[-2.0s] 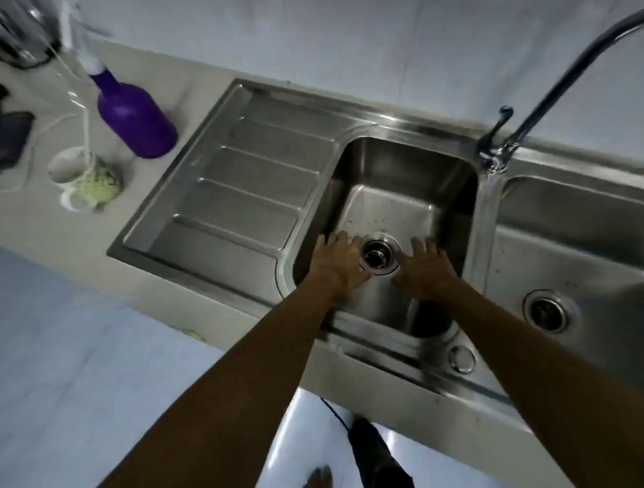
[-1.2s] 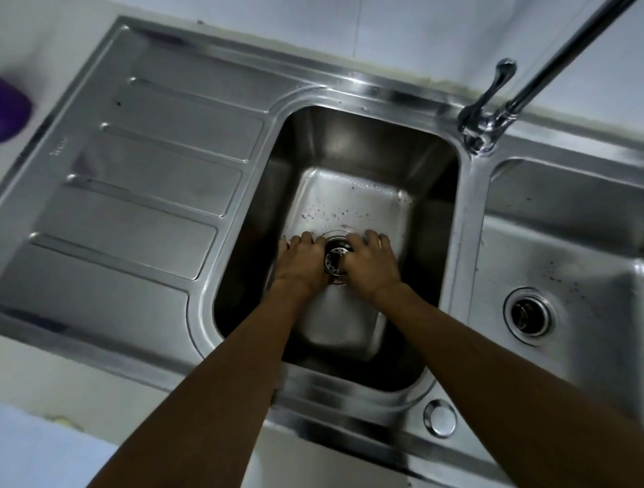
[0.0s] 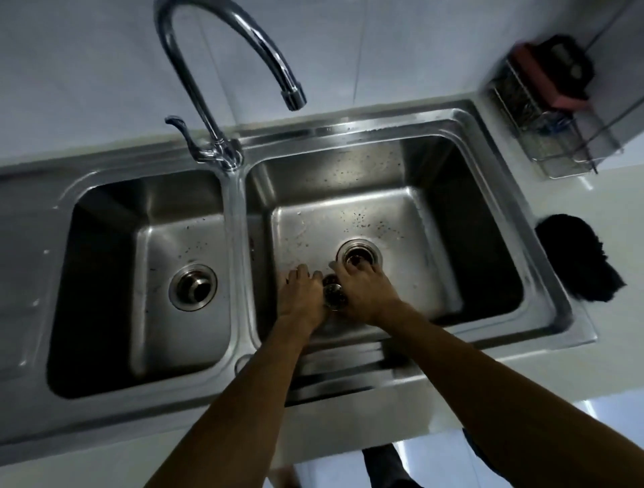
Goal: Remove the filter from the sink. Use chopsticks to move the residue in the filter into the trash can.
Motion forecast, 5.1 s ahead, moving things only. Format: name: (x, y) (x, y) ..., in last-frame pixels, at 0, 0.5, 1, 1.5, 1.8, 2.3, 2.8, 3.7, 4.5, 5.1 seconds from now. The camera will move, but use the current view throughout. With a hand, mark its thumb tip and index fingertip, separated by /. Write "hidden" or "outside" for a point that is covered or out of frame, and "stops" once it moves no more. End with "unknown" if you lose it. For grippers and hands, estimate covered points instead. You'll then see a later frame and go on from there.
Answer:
perforated metal sink strainer: (358, 259) (358, 259) (358, 259) (358, 259) (368, 256) (391, 290) (429, 285) (429, 285) (434, 289) outside
red chopstick: (586, 149) (586, 149) (586, 149) (586, 149) (586, 149) (586, 149) (586, 149) (601, 146) (516, 302) outside
left hand: (331, 303)/(318, 277) (332, 310)/(319, 286) (406, 278)/(390, 241) (370, 278)/(354, 262) (368, 266)/(361, 262) (384, 296)/(381, 267) (517, 188)/(497, 149) (519, 212)/(472, 180) (420, 307)/(422, 263) outside
right hand: (338, 310)/(333, 262) (341, 316)/(335, 264) (433, 282)/(448, 231) (370, 279)/(369, 256) (379, 257)/(374, 254) (389, 301)/(383, 265) (528, 185)/(532, 157) (609, 172)/(604, 145) (528, 308)/(520, 298) outside

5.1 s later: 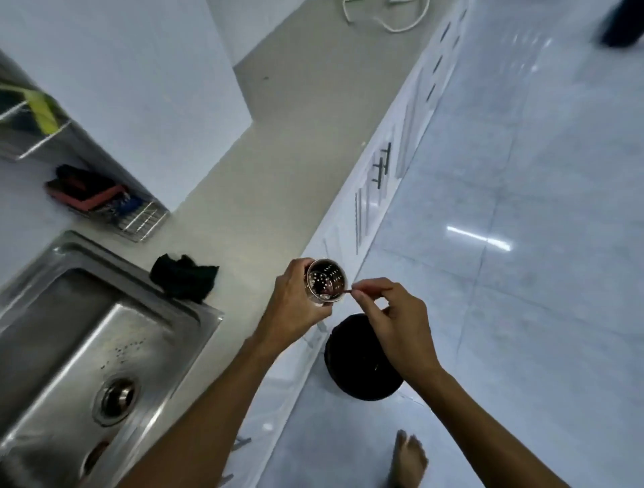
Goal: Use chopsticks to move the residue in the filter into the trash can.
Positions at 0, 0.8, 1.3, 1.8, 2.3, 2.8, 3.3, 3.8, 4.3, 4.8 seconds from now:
perforated metal sink strainer: (325, 281) (381, 350) (374, 351) (365, 349) (370, 344) (369, 356) (375, 355) (369, 350) (389, 275) (216, 228)
red chopstick: (350, 291) (392, 360) (383, 362) (382, 360) (383, 361) (382, 367) (387, 368) (399, 366) (436, 283) (269, 220)
left hand: (333, 311)/(318, 268) (374, 367)/(374, 340) (367, 368)/(370, 341) (365, 363)/(361, 337) (366, 360)/(367, 337) (369, 365)/(366, 346) (375, 366)/(370, 347) (372, 366)/(362, 343) (397, 290)/(378, 263) (247, 240)/(204, 212)
right hand: (357, 293)/(353, 289) (397, 364)/(395, 359) (387, 362)/(385, 359) (388, 361)/(387, 358) (383, 361)/(379, 358) (385, 368)/(384, 364) (389, 368)/(387, 364) (404, 368)/(403, 364) (443, 289)/(441, 283) (273, 225)/(271, 219)

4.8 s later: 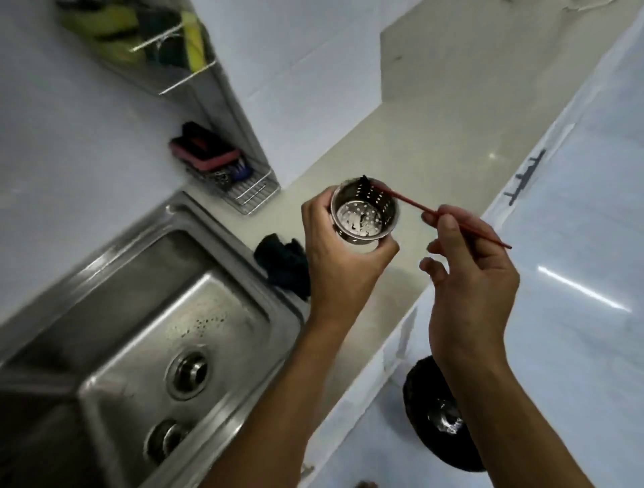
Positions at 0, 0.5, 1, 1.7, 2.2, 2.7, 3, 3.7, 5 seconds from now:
perforated metal sink strainer: (167, 441) (167, 441) (167, 441) (156, 388) (403, 295) (532, 383) (502, 401) (483, 404) (473, 409)
perforated metal sink strainer: (363, 210) (193, 342) (209, 362) stops
red chopstick: (435, 213) (195, 298) (184, 304) (181, 322) (502, 297) (564, 406) (529, 427) (509, 427) (496, 435)
left hand: (392, 236)/(344, 188) (210, 358)/(184, 327) (219, 387)/(195, 349) (181, 407)/(163, 360) (423, 319)/(397, 241) (543, 410)/(530, 344) (507, 424)/(500, 370) (481, 424)/(482, 386) (467, 427)/(476, 394)
right hand: (447, 221)/(441, 212) (201, 297)/(197, 293) (185, 304)/(183, 299) (184, 322)/(178, 318) (511, 295)/(503, 293) (566, 411)/(561, 399) (532, 431)/(528, 421) (513, 429)/(509, 421) (495, 435)/(494, 428)

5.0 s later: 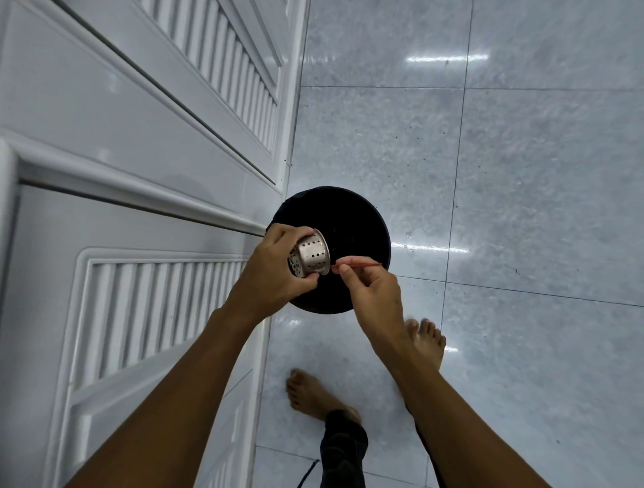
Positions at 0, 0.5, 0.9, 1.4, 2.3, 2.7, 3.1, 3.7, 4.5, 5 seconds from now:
perforated metal sink strainer: (310, 254) (305, 249) (302, 246) (303, 253) (301, 250) (300, 260) (298, 251) hidden outside outside
red chopstick: (344, 266) (354, 243) (343, 244) (339, 257) (345, 249) (339, 260) (363, 242) hidden hidden outside
left hand: (314, 277)/(309, 232) (315, 271)/(304, 228) (313, 270)/(303, 227) (309, 273)/(299, 234) (311, 269)/(298, 232) (312, 277)/(297, 246) (321, 268)/(287, 233) unknown
right hand: (344, 265)/(339, 259) (362, 244)/(357, 238) (351, 241)/(346, 236) (335, 258)/(329, 255) (351, 245)/(347, 242) (341, 259)/(336, 255) (373, 237)/(367, 233) unknown

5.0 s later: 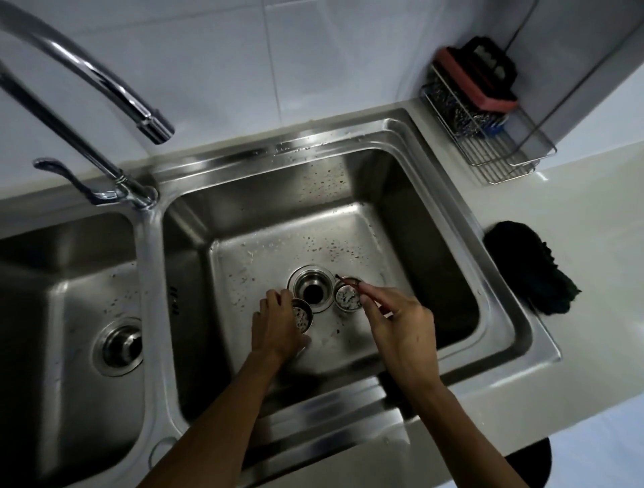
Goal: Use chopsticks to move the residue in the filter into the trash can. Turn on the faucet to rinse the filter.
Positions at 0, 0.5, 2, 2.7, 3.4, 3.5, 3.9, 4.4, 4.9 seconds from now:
perforated metal sink strainer: (298, 316) (290, 317) (290, 317) (290, 317) (290, 317) (287, 318) (296, 272) (301, 277) (299, 310)
red chopstick: (362, 290) (508, 156) hidden hidden hidden hidden hidden hidden hidden
left hand: (314, 341)/(291, 299) (452, 221)/(405, 183) (158, 224)/(100, 178) (118, 224)/(63, 169) (197, 262)/(170, 228) (209, 269)/(183, 236) (215, 272)/(187, 241) stops
right hand: (363, 300)/(360, 283) (504, 184)/(500, 161) (175, 172)/(162, 178) (129, 188)/(112, 179) (263, 336)/(278, 284) (280, 343)/(287, 283) (280, 286)/(304, 260) (299, 260)/(286, 269) (283, 328)/(299, 304)

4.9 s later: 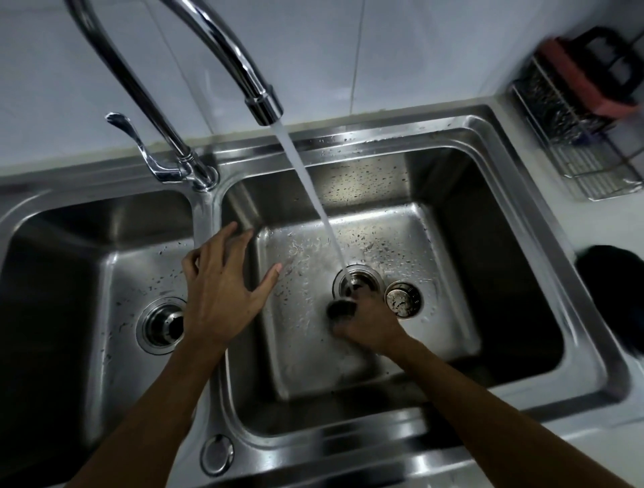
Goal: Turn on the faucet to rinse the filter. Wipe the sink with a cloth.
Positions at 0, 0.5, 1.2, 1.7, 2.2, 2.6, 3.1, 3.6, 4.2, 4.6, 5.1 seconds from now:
perforated metal sink strainer: (342, 310) (346, 341) stops
perforated metal sink strainer: (402, 299) (402, 299) (345, 275) (352, 269) (361, 280) (386, 327) (388, 329) (388, 329) (388, 329) (388, 329) hidden
chrome faucet lever: (138, 142) (138, 142) (138, 142) (138, 142) (138, 142) (138, 142) (138, 142) (148, 151) (140, 154) (140, 154) hidden
left hand: (278, 266)/(249, 230) (278, 269)/(249, 231) (277, 265)/(250, 231) (278, 265)/(244, 227) (278, 266)/(244, 227) (278, 266)/(246, 229) (225, 222)/(183, 184) (144, 119)/(131, 112) (270, 258)/(239, 219) (362, 351)/(366, 310) (502, 305)/(488, 253)
right hand: (332, 330)/(347, 305) (375, 323)/(358, 289) (339, 291)/(351, 259) (355, 256)/(342, 274) (351, 274)/(358, 276) (386, 351)/(392, 301) (304, 273)/(302, 255) (189, 184)/(180, 172) (313, 272)/(293, 235) (400, 347)/(382, 300) (547, 284)/(543, 232)

